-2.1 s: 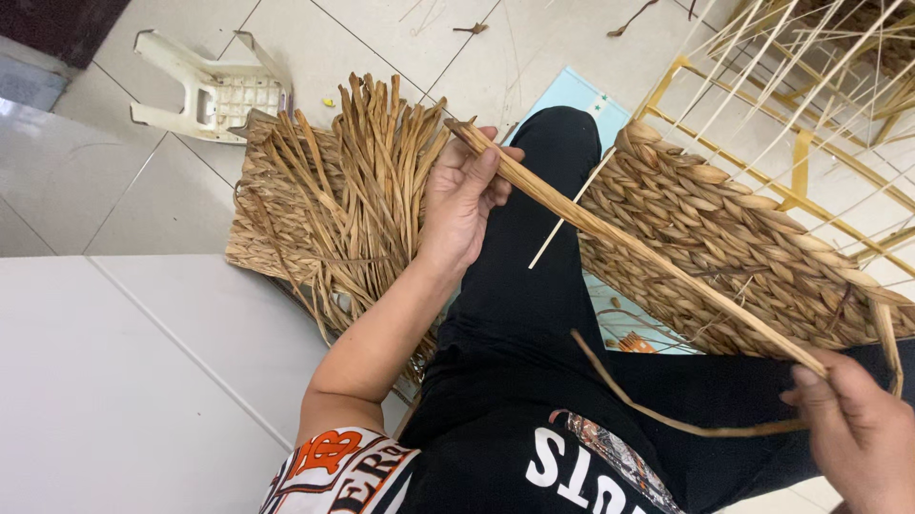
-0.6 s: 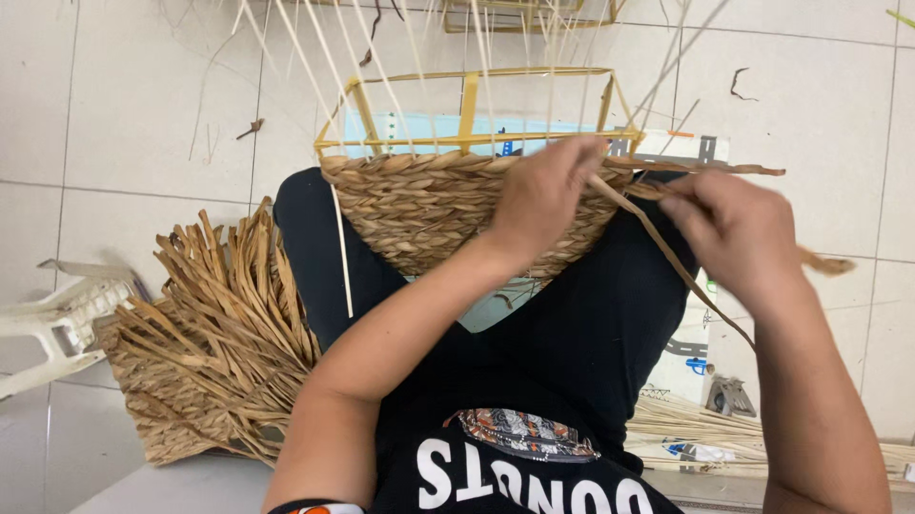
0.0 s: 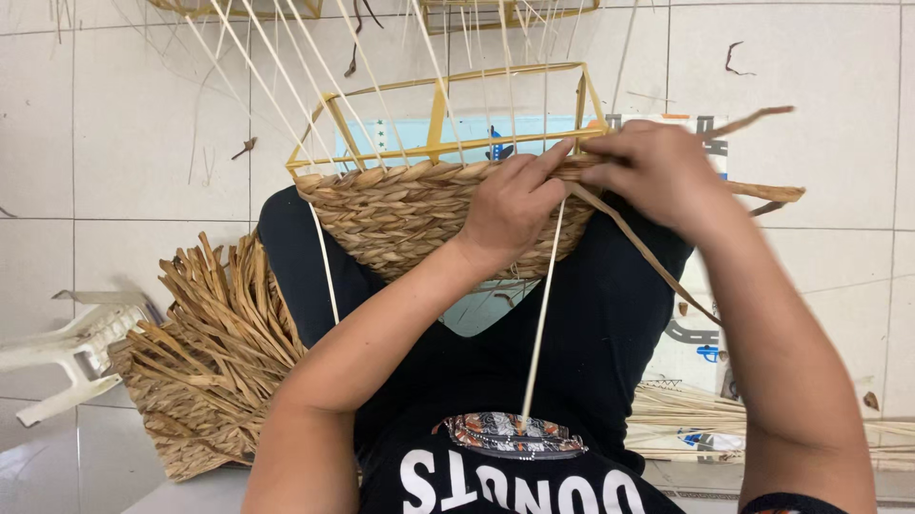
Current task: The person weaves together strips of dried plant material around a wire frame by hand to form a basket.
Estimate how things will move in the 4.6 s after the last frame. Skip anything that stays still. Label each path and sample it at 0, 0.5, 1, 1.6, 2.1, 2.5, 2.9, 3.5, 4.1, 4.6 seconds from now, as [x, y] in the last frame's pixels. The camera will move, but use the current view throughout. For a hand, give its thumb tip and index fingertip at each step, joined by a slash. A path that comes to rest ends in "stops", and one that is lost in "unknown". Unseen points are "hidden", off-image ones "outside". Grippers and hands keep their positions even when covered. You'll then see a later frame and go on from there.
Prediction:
long dried plant strip: [743, 190] [745, 192] [753, 178] [636, 210] [645, 217] [746, 269] [618, 192] [642, 203] [638, 201] [647, 206]
left hand: [558, 187]/[559, 183] [572, 137]/[566, 132] [586, 160]/[576, 147] [578, 159]/[585, 151] [578, 164]/[589, 144] [582, 154]/[583, 143] [588, 154]/[581, 149] [588, 147]/[575, 148] [590, 148]/[572, 155] [591, 144]/[584, 142]
right hand: [589, 174]/[591, 146] [585, 164]/[595, 150] [635, 123]/[636, 127] [614, 140]/[618, 130] [612, 142]/[624, 136] [603, 164]/[607, 155] [615, 148]/[622, 128] [612, 151]/[604, 136] [605, 157]/[603, 149] [596, 142]/[594, 137]

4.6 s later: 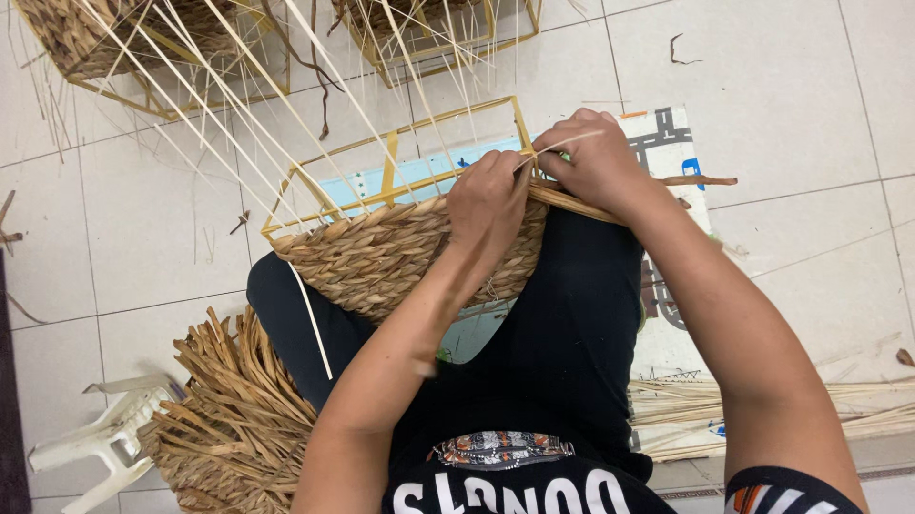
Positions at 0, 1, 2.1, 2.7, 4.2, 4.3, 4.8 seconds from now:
long dried plant strip: [593, 211] [600, 208] [625, 210] [579, 196] [432, 366] [438, 324] [436, 307]
left hand: [530, 163]/[523, 163] [532, 168]/[521, 162] [529, 178]/[523, 139] [515, 162]/[505, 155] [529, 169]/[526, 168] [504, 160]/[507, 158] [509, 154]/[514, 146]
right hand: [543, 158]/[541, 154] [583, 123]/[580, 108] [731, 56]/[710, 85] [607, 213]/[599, 231] [545, 167]/[544, 169] [548, 166]/[545, 169] [545, 169]/[545, 158]

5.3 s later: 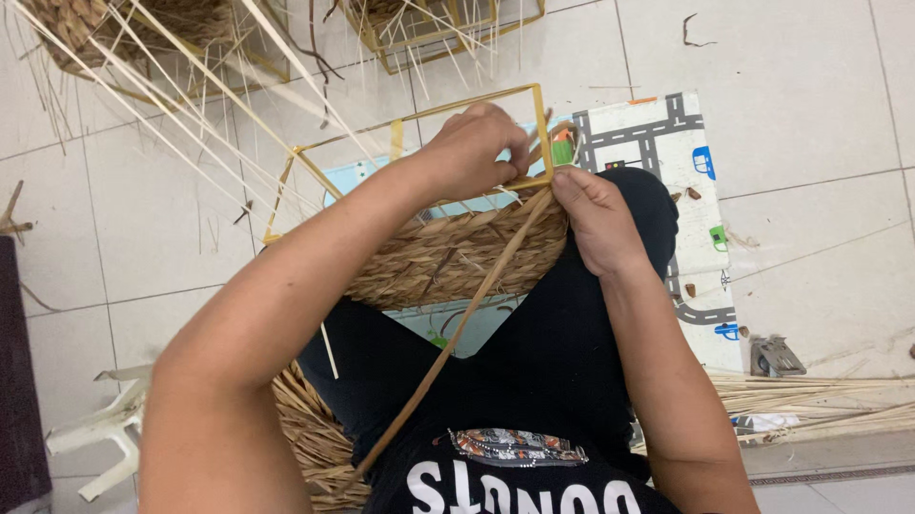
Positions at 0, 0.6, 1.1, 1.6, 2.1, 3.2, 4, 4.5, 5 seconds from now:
woven basket on yellow wire frame: [426, 231] [420, 247] [433, 249] [439, 248] [418, 226] [407, 243] [412, 237] [403, 246] [404, 245]
long dried plant strip: [457, 331] [469, 361] [491, 373] [504, 373] [508, 385] [392, 309] [465, 345] [465, 343] [459, 351]
left hand: [510, 174]/[509, 167] [495, 226]/[500, 183] [515, 214]/[516, 189] [518, 204]/[517, 185] [500, 302]/[511, 268] [412, 321]/[389, 263] [519, 227]/[516, 215] [498, 239]/[496, 215] [484, 226]/[484, 202]
right hand: [560, 180]/[538, 183] [545, 174]/[541, 169] [548, 164]/[546, 149] [548, 168]/[545, 144] [546, 161]/[546, 148] [519, 210]/[512, 191] [540, 191]/[530, 180] [519, 192]/[521, 180] [525, 201]/[526, 192]

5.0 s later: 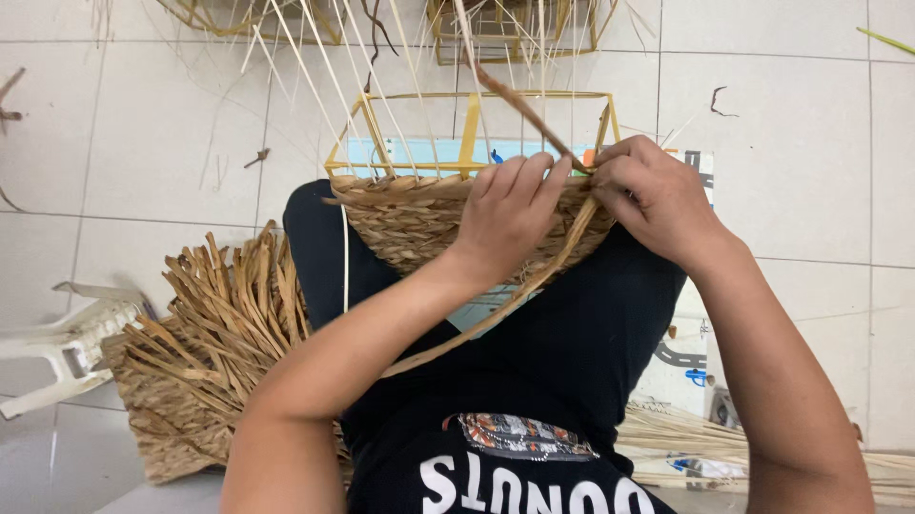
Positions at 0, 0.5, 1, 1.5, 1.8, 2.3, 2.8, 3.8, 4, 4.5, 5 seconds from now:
woven basket on yellow wire frame: [469, 200] [466, 199] [477, 196] [478, 199] [480, 194] [483, 194] [485, 194] [486, 195] [482, 195] [486, 196] [491, 194]
long dried plant strip: [493, 318] [450, 348] [485, 302] [545, 208] [427, 219] [423, 206] [413, 232] [391, 237] [414, 222] [413, 271] [381, 282]
left hand: [560, 199]/[570, 174] [595, 213]/[590, 204] [536, 213]/[533, 196] [520, 180]/[511, 178] [550, 219]/[551, 211] [574, 199]/[577, 211] [527, 184]/[533, 173] [522, 167]/[522, 156] [548, 210]/[548, 203] [553, 237]/[565, 207] [504, 177]/[489, 128]
right hand: [597, 186]/[603, 178] [610, 186]/[610, 177] [607, 159]/[610, 159] [606, 156]/[622, 147] [578, 173]/[588, 162] [595, 177]/[604, 163] [585, 161]/[580, 154] [552, 180]/[558, 169] [561, 170]/[568, 161] [556, 180]/[560, 168] [555, 183]/[560, 175]

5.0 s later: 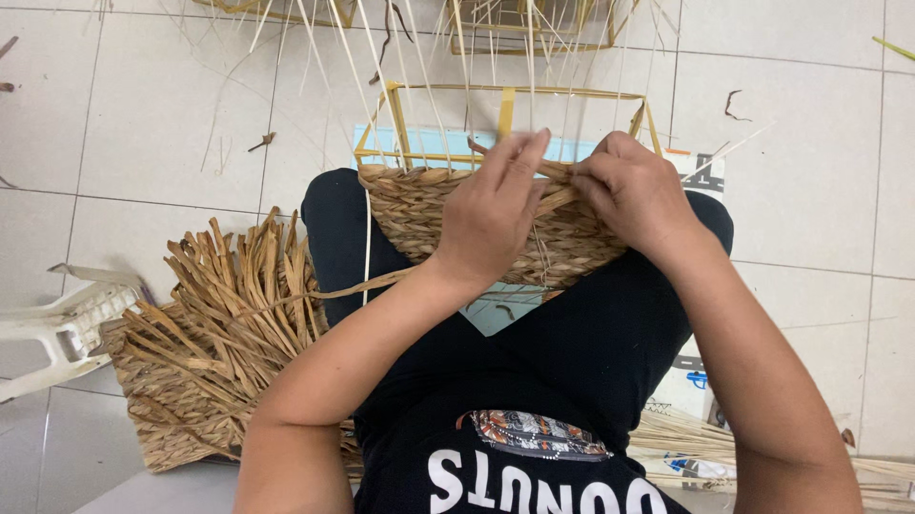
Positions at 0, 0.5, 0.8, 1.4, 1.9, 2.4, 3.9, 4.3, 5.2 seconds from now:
woven basket on yellow wire frame: [509, 193] [507, 196] [516, 192] [525, 197] [530, 200] [532, 196] [533, 199] [542, 200] [552, 198]
long dried plant strip: [393, 278] [373, 280] [384, 272] [413, 231] [374, 159] [437, 192] [415, 221] [411, 255] [387, 260]
left hand: [532, 177]/[521, 126] [544, 188]/[542, 179] [556, 193]/[552, 184] [542, 178]/[532, 171] [572, 204]/[578, 193] [576, 234]/[584, 220] [543, 193]/[557, 168] [551, 223]/[563, 200] [529, 185]/[524, 180]
right hand: [575, 184]/[580, 176] [583, 182]/[585, 173] [599, 159]/[601, 160] [611, 162]/[623, 156] [591, 181]/[602, 177] [578, 183]/[586, 174] [564, 179]/[575, 176] [562, 181]/[572, 172] [585, 161]/[585, 157]

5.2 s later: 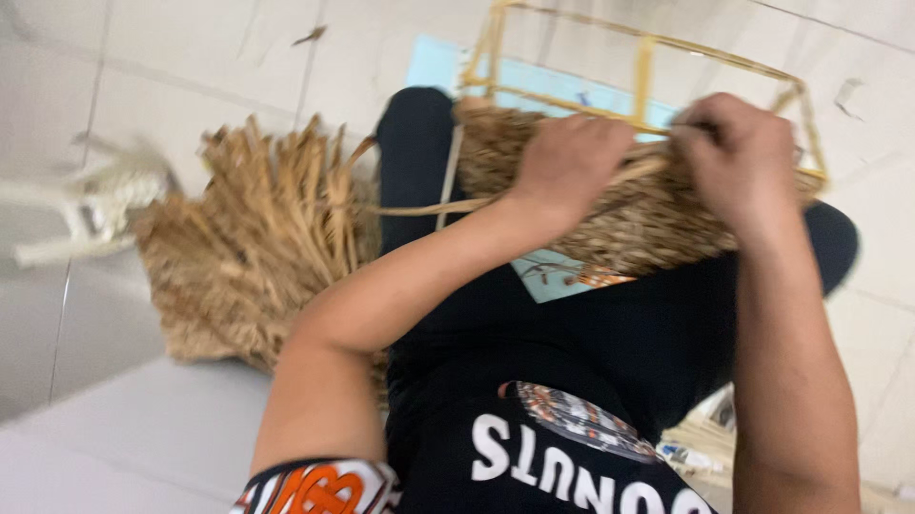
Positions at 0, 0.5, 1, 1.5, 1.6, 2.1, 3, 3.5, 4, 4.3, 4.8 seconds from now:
woven basket on yellow wire frame: [636, 168] [623, 172] [623, 172] [623, 172] [623, 172] [623, 172] [640, 191] [643, 190] [637, 188] [638, 190] [629, 190]
long dried plant strip: [450, 207] [525, 205] [525, 205] [525, 205] [525, 205] [525, 205] [412, 243] [449, 241] [466, 153] [464, 157] [577, 14]
long dried plant strip: hidden hidden [205, 244] [70, 303] [310, 240] [450, 168] [509, 151] [518, 196] [497, 192] [481, 201] [488, 223]
left hand: [617, 149]/[613, 143] [256, 180]/[254, 181] [232, 250]/[235, 257] [196, 236]/[193, 233] [316, 226]/[312, 225] [422, 173]/[414, 170] [655, 170]/[649, 168] [679, 177]/[676, 169] [640, 157]/[640, 148] [629, 157]/[630, 151] [640, 190]/[631, 183]
right hand: [684, 132]/[685, 129] [699, 194]/[700, 200] [675, 196]/[673, 200] [648, 203]/[640, 201] [647, 207]/[639, 205] [719, 220]/[704, 206] [698, 182]/[704, 181] [702, 182]/[707, 180] [700, 163]/[707, 162] [665, 177]/[687, 172] [669, 170]/[683, 169]

